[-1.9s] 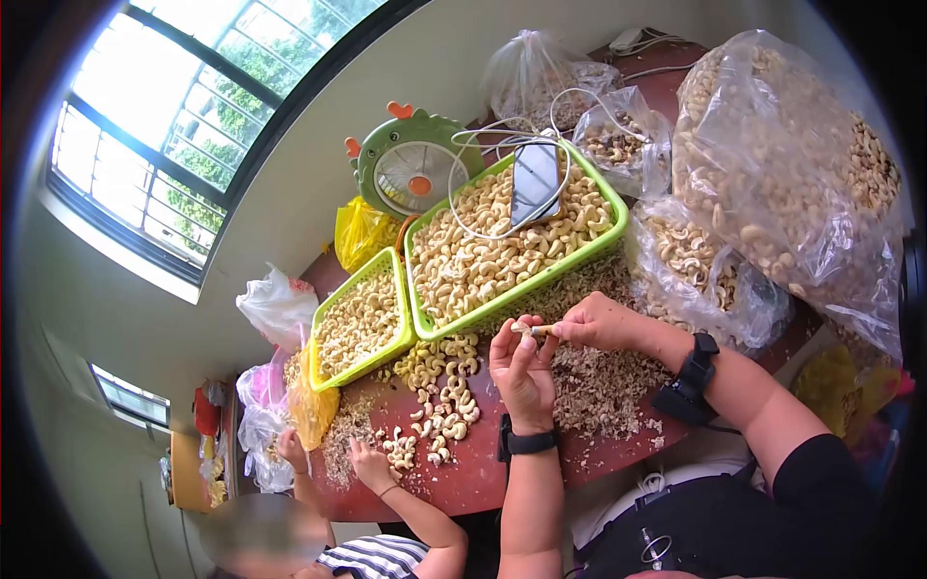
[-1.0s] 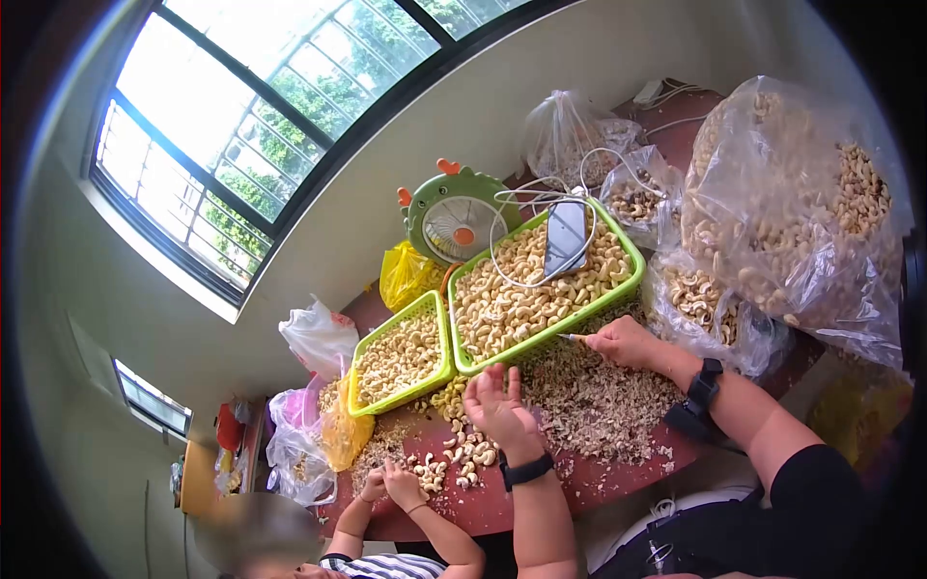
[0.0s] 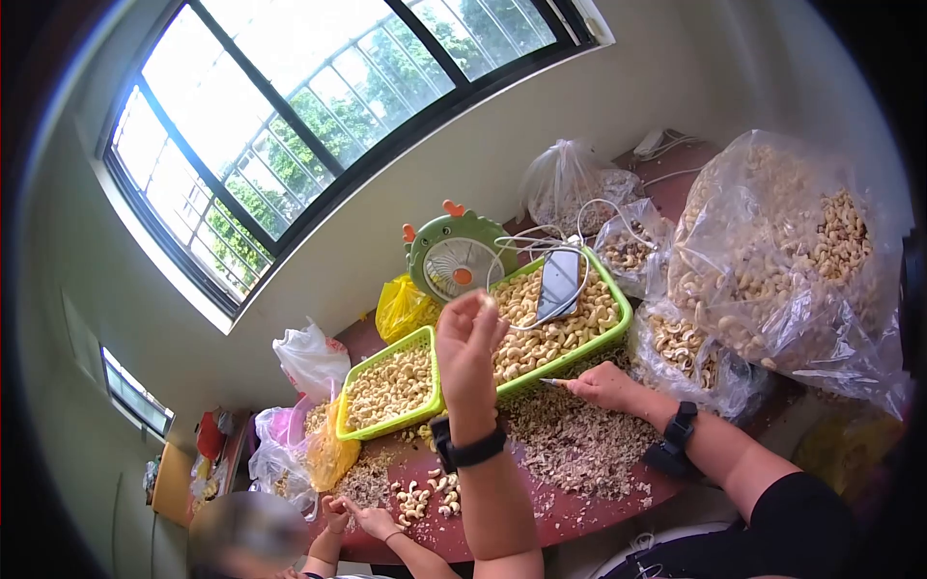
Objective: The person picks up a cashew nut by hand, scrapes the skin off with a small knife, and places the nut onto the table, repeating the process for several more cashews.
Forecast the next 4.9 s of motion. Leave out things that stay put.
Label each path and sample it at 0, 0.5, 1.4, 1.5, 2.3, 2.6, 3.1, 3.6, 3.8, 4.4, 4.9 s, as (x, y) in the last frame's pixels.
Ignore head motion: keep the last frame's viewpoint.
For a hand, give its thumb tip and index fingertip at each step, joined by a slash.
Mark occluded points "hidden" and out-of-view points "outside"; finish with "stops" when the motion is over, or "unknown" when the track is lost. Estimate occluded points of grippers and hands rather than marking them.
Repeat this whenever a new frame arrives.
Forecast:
small knife: (558, 382) hidden hidden hidden (563, 377) (567, 375) (555, 388) (549, 403) stops
cashew nut: (488, 300) hidden hidden hidden hidden (505, 406) (516, 403) (529, 399) stops
left hand: (499, 310)/(492, 298) (654, 153)/(644, 159) (606, 134)/(602, 143) (533, 131)/(538, 139) (504, 367)/(491, 358) (507, 405)/(499, 401) (518, 409)/(510, 397) (534, 409)/(527, 397) (531, 410)/(527, 398) (531, 409)/(527, 399) (530, 413)/(525, 406)
right hand: (568, 387)/(587, 398) (569, 390)/(573, 391) (579, 393)/(578, 390) (578, 393)/(579, 390) (574, 379)/(593, 394) (573, 378)/(593, 397) (563, 391)/(583, 405) (557, 407)/(574, 415) stops

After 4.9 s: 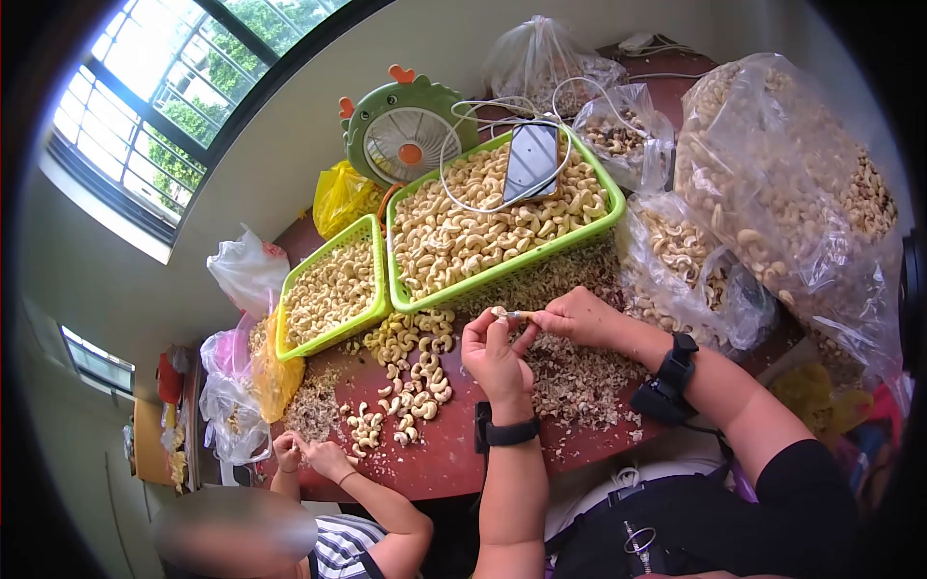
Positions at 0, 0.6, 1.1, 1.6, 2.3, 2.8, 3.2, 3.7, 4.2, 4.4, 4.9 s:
small knife: (524, 314) (528, 311) (527, 309) (527, 307) (527, 302) (534, 291) (536, 282) (531, 285) (522, 291) (521, 296) (519, 306)
cashew nut: (498, 311) (503, 308) (508, 310) (505, 304) (503, 306) (479, 310) hidden hidden hidden hidden hidden
left hand: (499, 321)/(492, 312) (504, 319)/(495, 309) (505, 321)/(499, 306) (502, 315)/(505, 303) (503, 316)/(505, 301) (480, 323)/(485, 306) (328, 301)/(303, 303) (413, 339)/(409, 336) (477, 317)/(481, 299) (486, 310)/(488, 293) (495, 319)/(487, 299)
right hand: (537, 320)/(552, 330) (539, 314)/(546, 326) (538, 314)/(550, 326) (540, 311)/(552, 326) (541, 306)/(549, 324) (545, 296)/(564, 316) (549, 285)/(572, 306) (546, 290)/(569, 303) (540, 296)/(565, 312) (537, 300)/(561, 317) (534, 310)/(560, 323)

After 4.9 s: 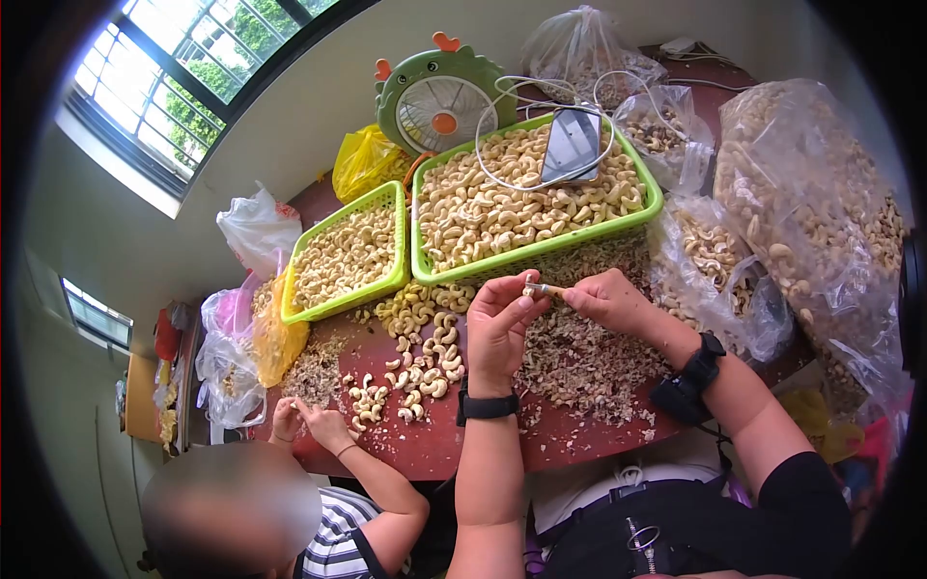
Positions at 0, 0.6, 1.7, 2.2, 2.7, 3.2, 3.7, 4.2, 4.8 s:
cashew nut: (530, 291) (535, 302) (533, 300) (536, 309) (534, 305) (532, 289) (531, 283) (533, 282) (541, 285)
left hand: (526, 299)/(519, 278) (538, 308)/(532, 279) (535, 307)/(534, 295) (538, 312)/(534, 286) (538, 307)/(533, 296) (521, 294)/(523, 283) (530, 301)/(519, 271) (534, 300)/(520, 268) (538, 303)/(527, 274)

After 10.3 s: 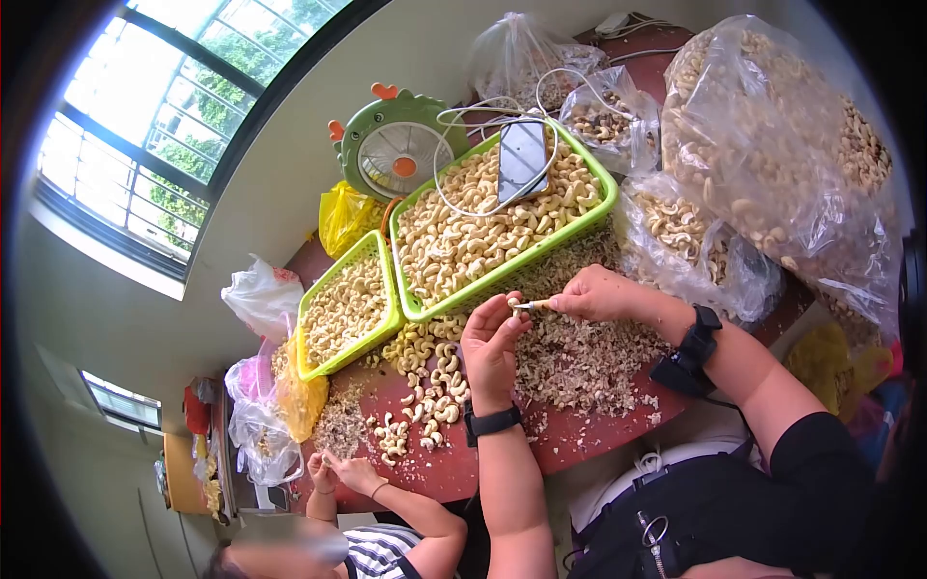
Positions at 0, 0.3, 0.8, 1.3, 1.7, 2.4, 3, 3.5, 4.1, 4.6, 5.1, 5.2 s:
left hand: (515, 321)/(502, 296) (513, 321)/(501, 297) (513, 321)/(500, 296) (515, 322)/(503, 298) (512, 320)/(501, 296) (497, 313)/(501, 303) (519, 323)/(512, 297) (516, 322)/(508, 296) (520, 320)/(513, 299) (512, 318)/(505, 297) (503, 316)/(499, 298) (504, 316)/(499, 299)

